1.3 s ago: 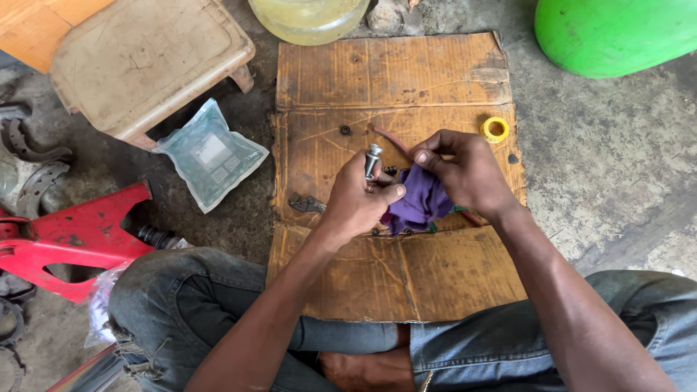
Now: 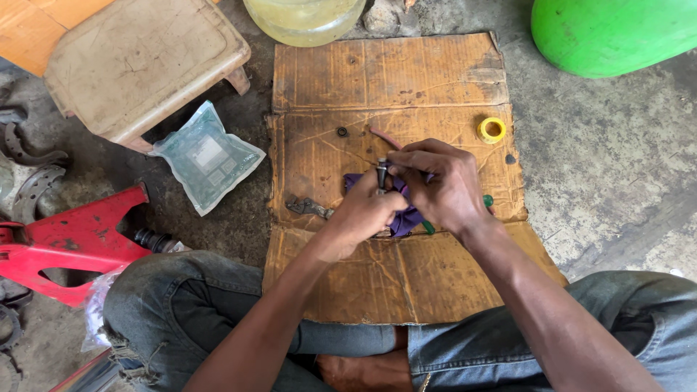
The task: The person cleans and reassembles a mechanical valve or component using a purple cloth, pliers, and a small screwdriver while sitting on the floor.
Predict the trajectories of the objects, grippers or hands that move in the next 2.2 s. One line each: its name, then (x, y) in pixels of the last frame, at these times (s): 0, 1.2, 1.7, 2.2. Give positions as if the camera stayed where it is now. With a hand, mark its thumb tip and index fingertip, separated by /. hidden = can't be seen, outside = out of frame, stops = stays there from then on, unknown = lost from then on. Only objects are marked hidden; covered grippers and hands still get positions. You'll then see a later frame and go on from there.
cylindrical metal valve component: (382, 175) (389, 198) (393, 189) (387, 200)
left hand: (406, 203)/(404, 191) (407, 238)/(398, 214) (405, 209)/(398, 207) (423, 244)/(414, 227)
right hand: (405, 166)/(393, 156) (403, 198)/(389, 189) (405, 192)/(387, 183) (402, 195)/(395, 188)

